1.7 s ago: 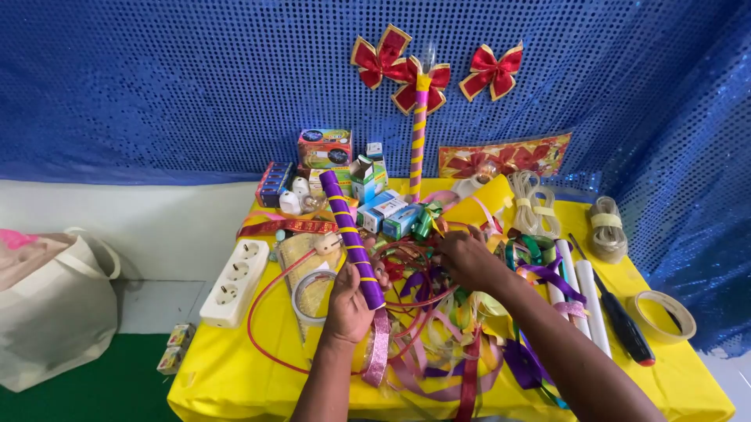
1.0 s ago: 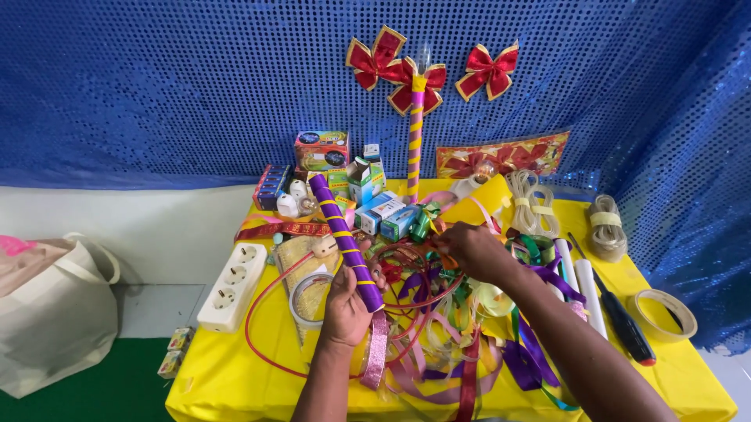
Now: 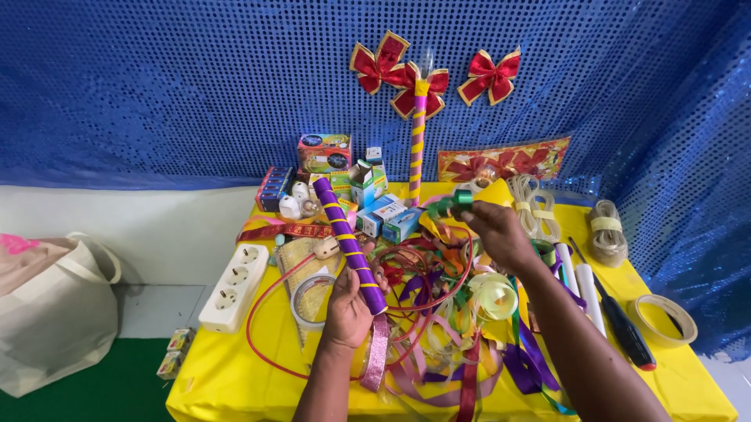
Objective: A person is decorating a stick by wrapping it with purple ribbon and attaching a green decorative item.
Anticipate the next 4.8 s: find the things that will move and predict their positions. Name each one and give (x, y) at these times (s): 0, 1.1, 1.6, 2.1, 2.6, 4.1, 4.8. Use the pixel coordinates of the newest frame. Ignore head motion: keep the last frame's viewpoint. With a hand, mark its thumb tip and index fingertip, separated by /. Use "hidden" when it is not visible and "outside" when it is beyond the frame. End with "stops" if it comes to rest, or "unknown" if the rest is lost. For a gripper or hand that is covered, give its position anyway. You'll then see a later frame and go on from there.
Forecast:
shiny green ribbon piece: (452, 205) (405, 257) (404, 260) (392, 272) (389, 271) (390, 267) (397, 264)
left hand: (355, 270)/(369, 245) (357, 268)/(367, 250) (386, 278)/(380, 257) (385, 283)/(378, 260) (386, 278)/(373, 259) (386, 283)/(377, 267) (382, 276)/(374, 261)
right hand: (465, 218)/(453, 211) (423, 247)/(417, 256) (417, 245)/(412, 253) (415, 250)/(411, 233) (400, 290)/(391, 290) (416, 283)/(411, 285) (422, 275)/(419, 273)

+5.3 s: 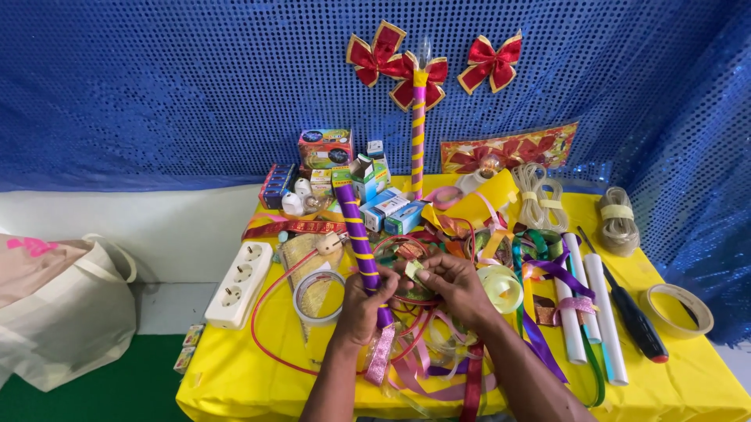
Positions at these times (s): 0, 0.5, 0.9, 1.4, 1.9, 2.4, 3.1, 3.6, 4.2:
purple stick with yellow spiral ribbon: (364, 254) (354, 251) (347, 253) (365, 251) (387, 221) (405, 224) (349, 206) (349, 232) (353, 250)
shiny green ribbon piece: (406, 267) (405, 266) (402, 271) (408, 271) (411, 277) (420, 268) (408, 248) (415, 256) (426, 258)
left hand: (398, 276)/(399, 271) (369, 262)/(383, 267) (348, 261)/(365, 259) (386, 279)/(387, 268) (396, 259)/(393, 256) (415, 256)/(407, 267) (386, 221)/(382, 231) (376, 240)/(382, 241) (400, 266)/(390, 260)
right hand: (418, 274)/(417, 271) (417, 273)/(415, 266) (417, 273)/(414, 263) (423, 273)/(420, 257) (422, 273)/(421, 258) (426, 266)/(426, 250) (429, 264)/(429, 251) (428, 268)/(421, 260) (430, 267)/(434, 229)

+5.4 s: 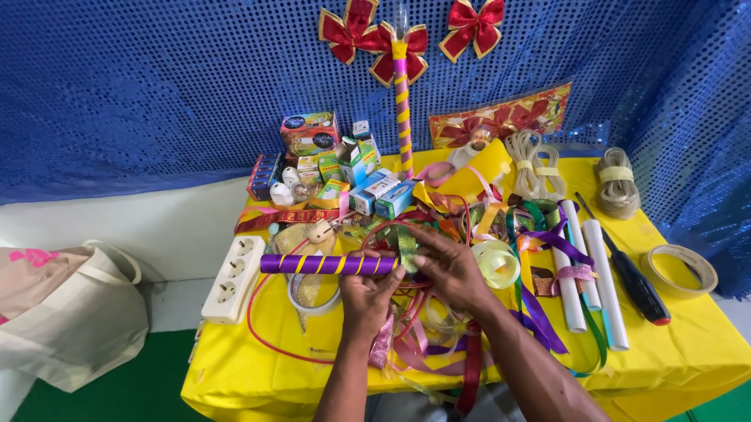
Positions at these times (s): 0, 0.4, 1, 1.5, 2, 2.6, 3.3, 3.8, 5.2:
purple stick with yellow spiral ribbon: (333, 265) (326, 264) (324, 267) (326, 268) (328, 267) (322, 277) (315, 276) (317, 274) (316, 281)
shiny green ribbon piece: (406, 249) (397, 249) (396, 248) (398, 246) (400, 249) (398, 247) (397, 252) (395, 252) (396, 263)
left hand: (404, 270)/(380, 258) (389, 265)/(367, 255) (392, 267)/(369, 256) (390, 269)/(370, 254) (390, 271)/(371, 255) (390, 275)/(367, 258) (376, 266)/(354, 255) stops
right hand: (413, 256)/(406, 223) (417, 253)/(409, 235) (412, 262)/(408, 238) (410, 267)/(399, 241) (411, 262)/(395, 254) (407, 266)/(396, 263) (409, 263)/(408, 262) (400, 277)/(401, 278) (409, 274)/(404, 276)

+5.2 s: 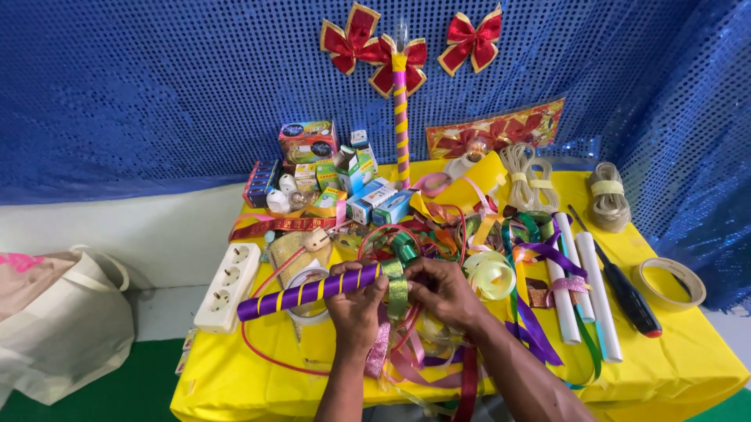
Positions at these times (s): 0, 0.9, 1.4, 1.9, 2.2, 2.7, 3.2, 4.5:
purple stick with yellow spiral ribbon: (317, 291) (311, 289) (316, 289) (316, 287) (315, 289) (313, 283) (317, 274) (324, 274)
left hand: (382, 280)/(358, 267) (376, 277)/(355, 268) (383, 277)/(364, 267) (386, 279)/(367, 269) (387, 281)/(365, 269) (384, 280)/(367, 268) (384, 284)/(368, 267) (395, 287)/(373, 269)

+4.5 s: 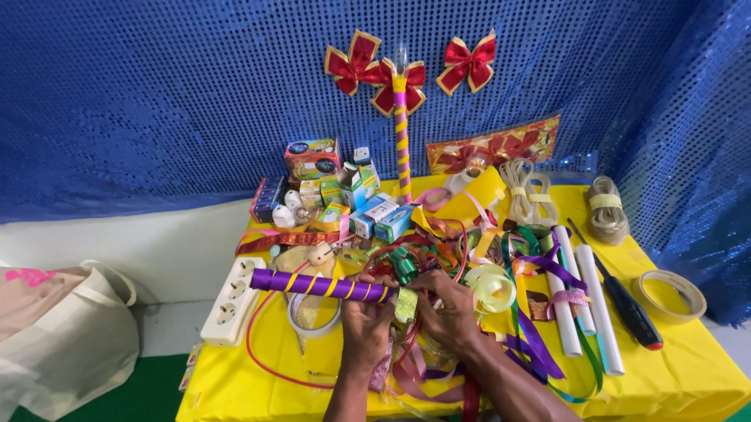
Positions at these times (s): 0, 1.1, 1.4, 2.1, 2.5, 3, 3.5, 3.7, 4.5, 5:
purple stick with yellow spiral ribbon: (327, 287) (327, 296) (327, 300) (325, 316) (322, 318) (318, 317) (318, 318) stops
right hand: (420, 291)/(412, 289) (418, 293)/(407, 284) (421, 295)/(405, 280) (415, 296)/(406, 292) (408, 298)/(404, 299) (406, 298)/(403, 298) (406, 297)/(404, 300) (407, 299)/(404, 300) (410, 298)/(406, 296) (417, 291)/(408, 297)

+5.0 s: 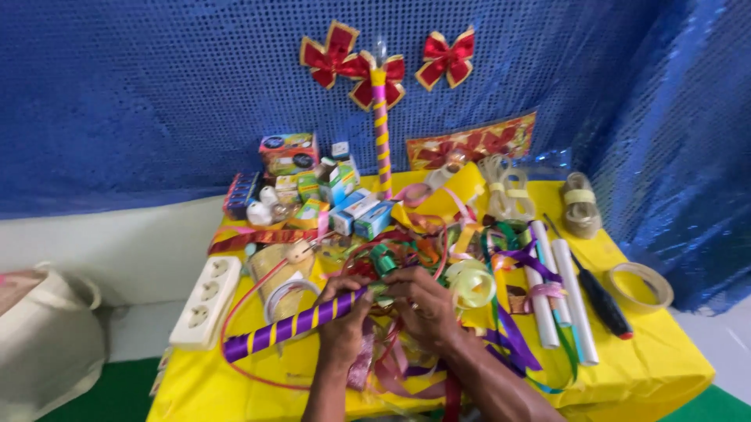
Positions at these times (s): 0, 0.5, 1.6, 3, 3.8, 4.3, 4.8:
purple stick with yellow spiral ribbon: (298, 324) (302, 327) (302, 336) (301, 331) (306, 322) (306, 306) (316, 272)
left hand: (370, 295)/(361, 292) (372, 301)/(362, 296) (371, 306)/(362, 300) (370, 303)/(365, 287) (378, 301)/(372, 295) (380, 298)/(356, 280) (387, 297)/(359, 265)
right hand: (397, 288)/(388, 294) (391, 290)/(386, 296) (386, 297)/(384, 288) (387, 300)/(387, 301) (397, 289)/(395, 288) (393, 285)/(398, 283) (391, 286)/(396, 290)

